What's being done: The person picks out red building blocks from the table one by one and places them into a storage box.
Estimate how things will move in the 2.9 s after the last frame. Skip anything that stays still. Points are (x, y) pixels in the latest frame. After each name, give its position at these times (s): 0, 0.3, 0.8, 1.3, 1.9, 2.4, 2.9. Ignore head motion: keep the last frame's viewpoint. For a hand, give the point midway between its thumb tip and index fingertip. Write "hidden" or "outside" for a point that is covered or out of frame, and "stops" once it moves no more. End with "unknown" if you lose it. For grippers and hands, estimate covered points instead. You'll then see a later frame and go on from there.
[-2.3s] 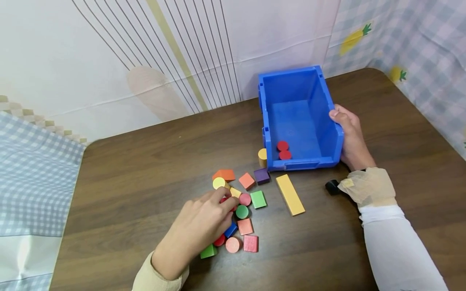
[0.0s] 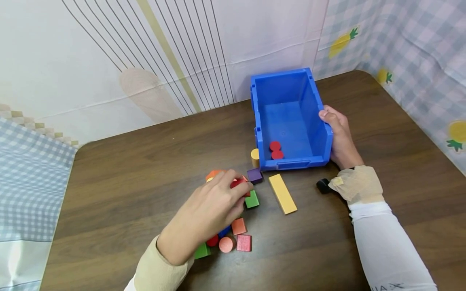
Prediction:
red cube block: (238, 184) (240, 178) (248, 172) (254, 174) (253, 168) (251, 161) (261, 151)
left hand: (246, 193) (251, 187) (257, 178) (258, 175) (258, 170) (257, 159) (267, 150)

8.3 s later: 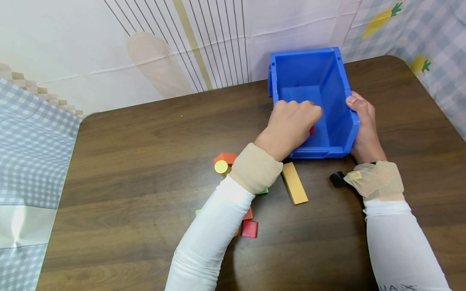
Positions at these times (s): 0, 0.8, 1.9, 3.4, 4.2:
left hand: (312, 121) (309, 124) (312, 129) (330, 127) unknown

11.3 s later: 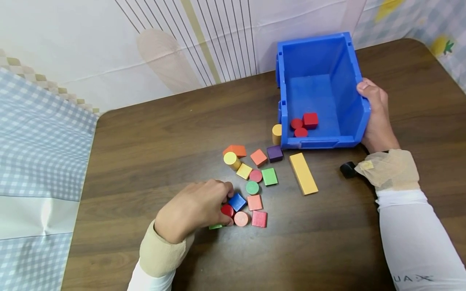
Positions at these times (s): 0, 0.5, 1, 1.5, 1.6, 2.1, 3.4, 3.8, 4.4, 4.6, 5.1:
red cylinder block: (227, 211) (228, 211) (227, 211) (227, 208) (226, 207) (225, 202) (218, 193) (216, 192) (222, 190) (225, 190) (232, 189)
left hand: (230, 214) (235, 210) (232, 208) (231, 206) (231, 205) (231, 202) (221, 197) (220, 200) (227, 194) (231, 191) (239, 191)

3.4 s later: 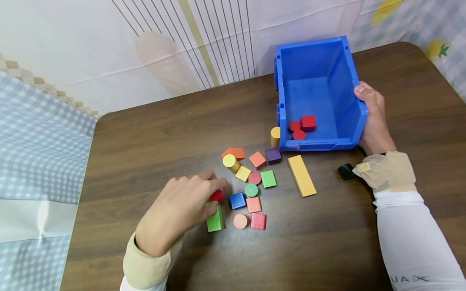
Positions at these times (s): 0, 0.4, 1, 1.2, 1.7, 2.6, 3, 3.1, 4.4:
red cylinder block: (217, 196) (215, 195) (221, 192) (224, 192) (231, 191) (238, 188) (240, 183) (241, 181) (263, 170)
left hand: (220, 199) (219, 202) (226, 196) (230, 193) (238, 193) (240, 193) (245, 186) (246, 184) (268, 171)

